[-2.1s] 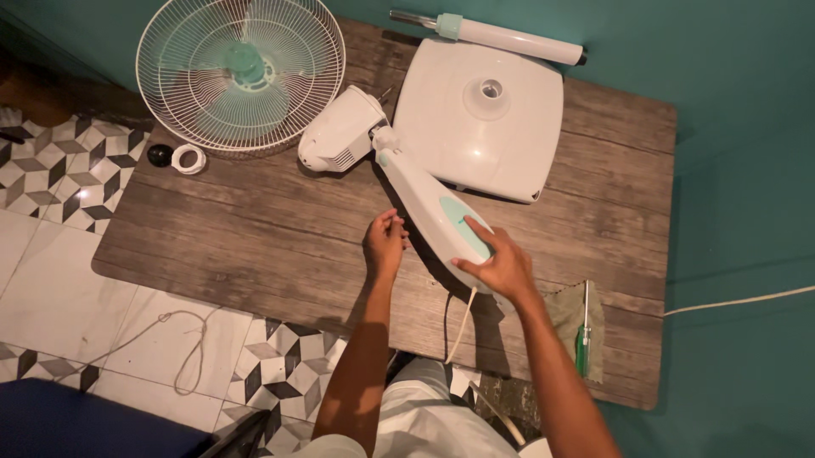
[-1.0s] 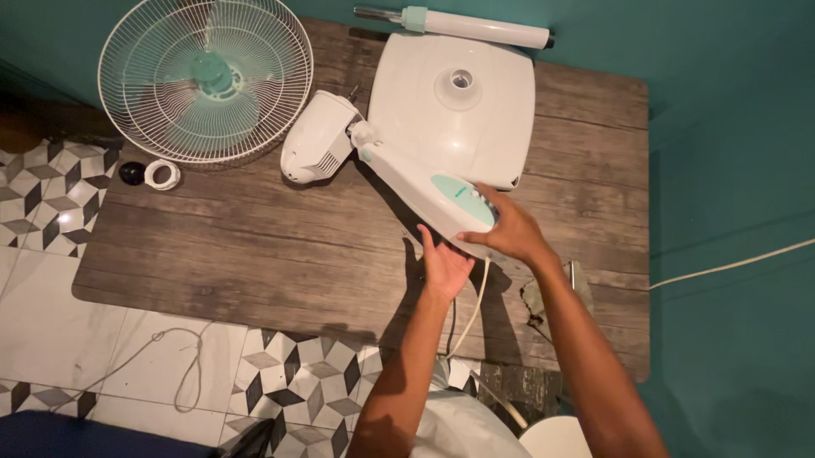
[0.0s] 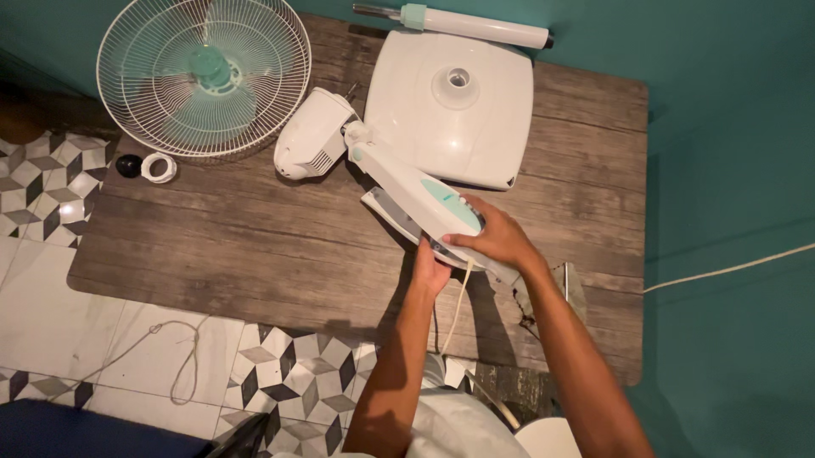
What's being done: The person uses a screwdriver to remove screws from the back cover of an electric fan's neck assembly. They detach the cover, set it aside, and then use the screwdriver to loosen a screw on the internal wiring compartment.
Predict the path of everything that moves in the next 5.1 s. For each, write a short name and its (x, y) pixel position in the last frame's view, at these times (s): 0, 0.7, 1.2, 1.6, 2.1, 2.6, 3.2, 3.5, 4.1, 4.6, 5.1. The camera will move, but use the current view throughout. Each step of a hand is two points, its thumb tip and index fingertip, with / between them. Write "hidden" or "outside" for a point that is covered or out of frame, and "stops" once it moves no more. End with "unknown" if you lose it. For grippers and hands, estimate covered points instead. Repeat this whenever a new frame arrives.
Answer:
white fan neck and motor assembly: (400, 183) (414, 176) (411, 179) (410, 180) (407, 198) (407, 211) (400, 194) (404, 158) (407, 130) (395, 206) (395, 206)
white plastic back cover: (405, 226) (409, 244) (388, 240) (347, 247) (342, 259) (337, 255) stops
left hand: (425, 226)/(444, 219) (419, 252)/(425, 246) (400, 254)/(399, 246) (350, 256)/(341, 257) (346, 277)/(304, 278) (362, 303)/(353, 291) (372, 225)/(376, 223) (334, 235)/(345, 231) (325, 242)/(328, 238) (398, 231)/(391, 220) (381, 238)/(382, 232)
right hand: (447, 243)/(464, 196) (463, 218)/(475, 180) (464, 225)/(475, 184) (462, 231)/(472, 187) (456, 254)/(468, 207) (446, 274)/(463, 229) (446, 254)/(461, 205) (480, 194)/(494, 149) (484, 143)/(495, 105) (441, 258)/(442, 250) (415, 275)/(410, 260)

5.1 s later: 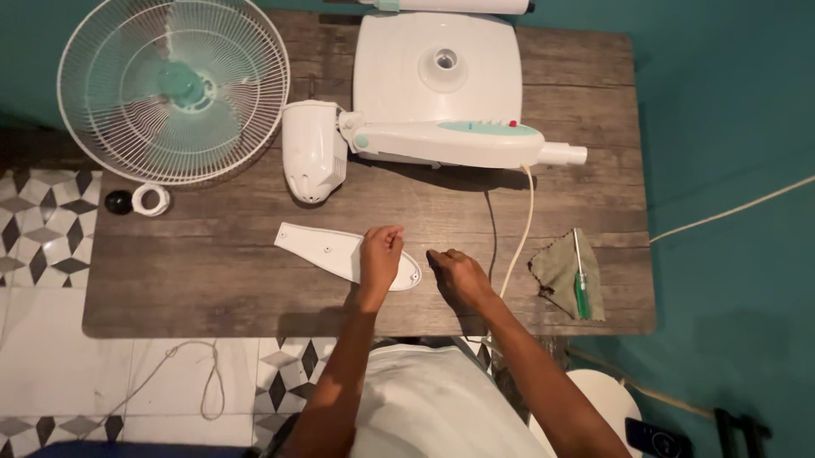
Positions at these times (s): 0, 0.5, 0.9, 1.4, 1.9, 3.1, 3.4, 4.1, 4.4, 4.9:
left hand: (399, 236)/(399, 230) (360, 308)/(362, 301) (371, 331)/(378, 324) (335, 346)/(341, 336) (278, 359)/(288, 350) (238, 267)/(241, 274) (228, 249)/(226, 246) (130, 234)/(146, 235) (128, 230)/(146, 229) (141, 228)/(159, 228)
right hand: (439, 268)/(431, 253) (436, 277)/(435, 278) (445, 323)/(441, 322) (438, 330)/(434, 328) (335, 346)/(327, 345) (241, 259)/(228, 272) (227, 235)/(210, 240) (186, 215)/(200, 223) (132, 175)/(131, 175) (205, 201)/(206, 195)

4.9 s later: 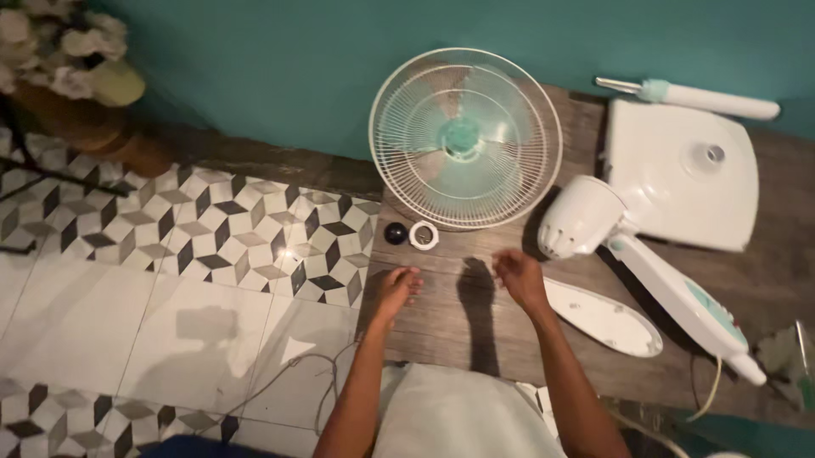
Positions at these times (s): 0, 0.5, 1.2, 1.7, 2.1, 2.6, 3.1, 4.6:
white plastic back cover: (604, 319) (604, 319) (593, 318) (559, 304) (504, 306) (381, 266) (368, 279) (556, 131)
left hand: (412, 272)/(418, 272) (486, 274)/(492, 276) (580, 340)/(599, 286) (565, 335)/(553, 287) (511, 347)/(494, 304) (401, 324)/(375, 309) (366, 320)/(377, 312) (471, 284)/(474, 279)
right hand: (496, 263)/(493, 256) (612, 349)/(609, 350) (668, 369)/(663, 367) (655, 357)/(660, 353) (630, 330)/(631, 332) (466, 267)/(465, 265) (444, 244)/(441, 241) (614, 286)/(634, 272)

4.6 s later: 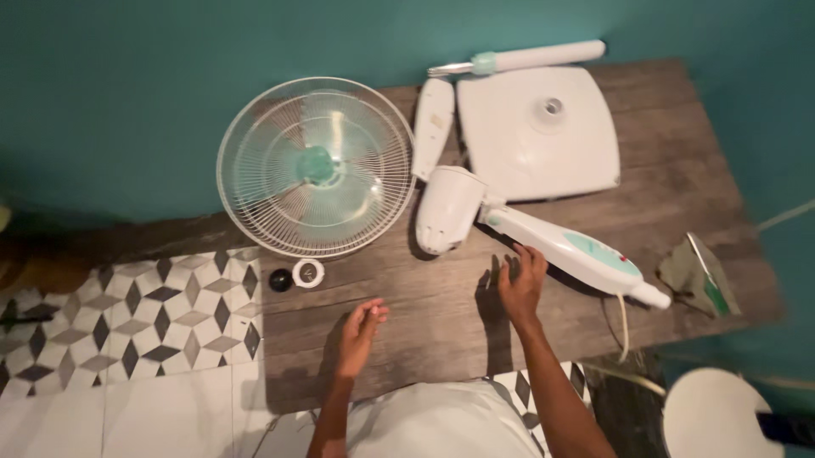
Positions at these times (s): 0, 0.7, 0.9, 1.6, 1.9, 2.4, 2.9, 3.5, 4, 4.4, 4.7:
white fan neck and motor assembly: (532, 234) (533, 238) (527, 237) (534, 262) (533, 264) (525, 285) (513, 288) stops
cream power cord with plug: (625, 333) (625, 333) (625, 333) (625, 333) (628, 343) (632, 358) (635, 364) (645, 404) (782, 418) outside (794, 326)
left hand: (374, 309)/(381, 302) (428, 160)/(413, 158) (430, 159)/(426, 160) (481, 191)/(464, 173) (494, 224)/(455, 179) (485, 264)/(435, 225) (550, 361)/(545, 341) (660, 434)/(660, 442) outside outside outside
right hand: (505, 264)/(516, 245) (558, 265)/(580, 223) (555, 270)/(577, 229) (567, 287)/(593, 250) (640, 326)/(676, 334) (600, 359)/(596, 359) (618, 379)/(613, 377) outside/(613, 432) (760, 457)/(733, 449) outside outside

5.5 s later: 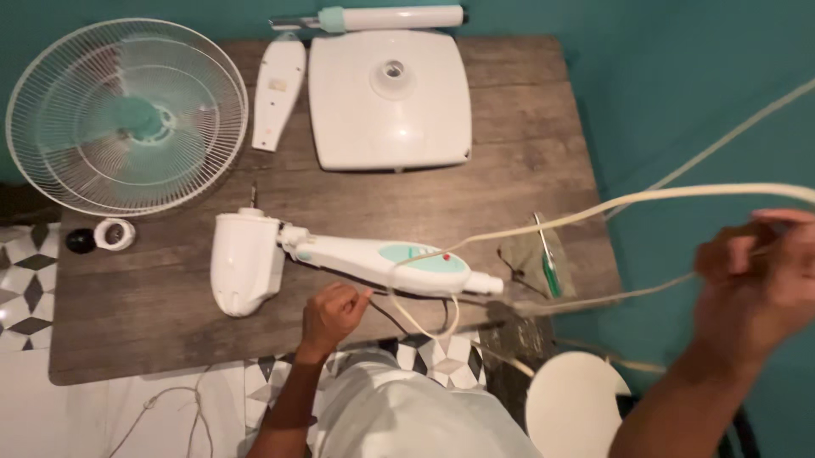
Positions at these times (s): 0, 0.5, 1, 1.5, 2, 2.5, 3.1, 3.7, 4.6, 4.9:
white fan neck and motor assembly: (346, 257) (358, 251) (352, 227) (360, 219) (361, 244) (347, 240) (349, 241) (345, 244) stops
cream power cord with plug: (624, 200) (578, 93) (548, 22) outside (560, 24) (543, 2) (478, 98) stops
left hand: (369, 293)/(349, 306) (379, 269)/(374, 224) (380, 223)/(373, 197) (378, 175)/(360, 200) (397, 208)/(374, 227) (383, 209)/(358, 223) (380, 206)/(364, 213) (378, 209)/(364, 210) (379, 209)/(368, 209) (374, 205)/(365, 204)

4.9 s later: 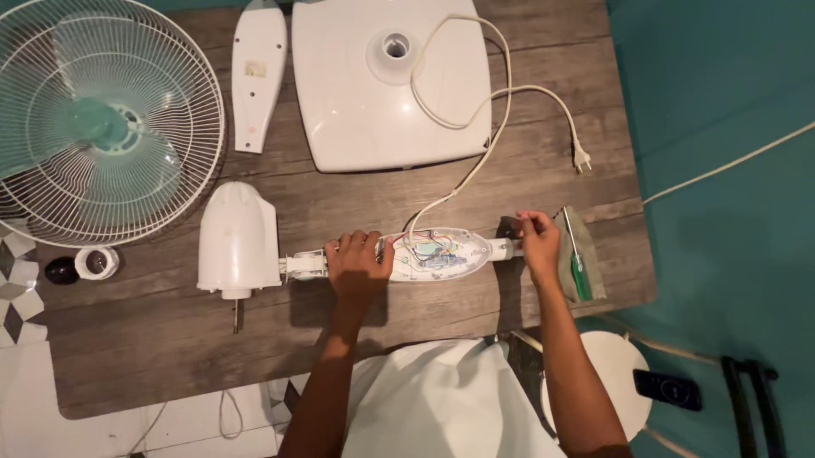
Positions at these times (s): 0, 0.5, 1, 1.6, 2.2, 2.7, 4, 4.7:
green-handled screwdriver: (576, 257) (577, 253) (586, 248) (517, 215) (452, 244) (449, 248) (451, 251) (461, 242)
left hand: (388, 239)/(377, 237) (388, 241)/(380, 240) (388, 246)/(380, 240) (437, 277)/(422, 234) (443, 289)/(425, 249) (440, 288)/(426, 255) (440, 286)/(424, 260) (445, 291)/(434, 261)
right hand: (524, 217)/(518, 215) (573, 265)/(590, 255) (582, 264)/(601, 253) (545, 205)/(555, 196) (448, 248)/(455, 231) (445, 254)/(453, 234) (447, 259)/(456, 243) (468, 242)/(478, 230)

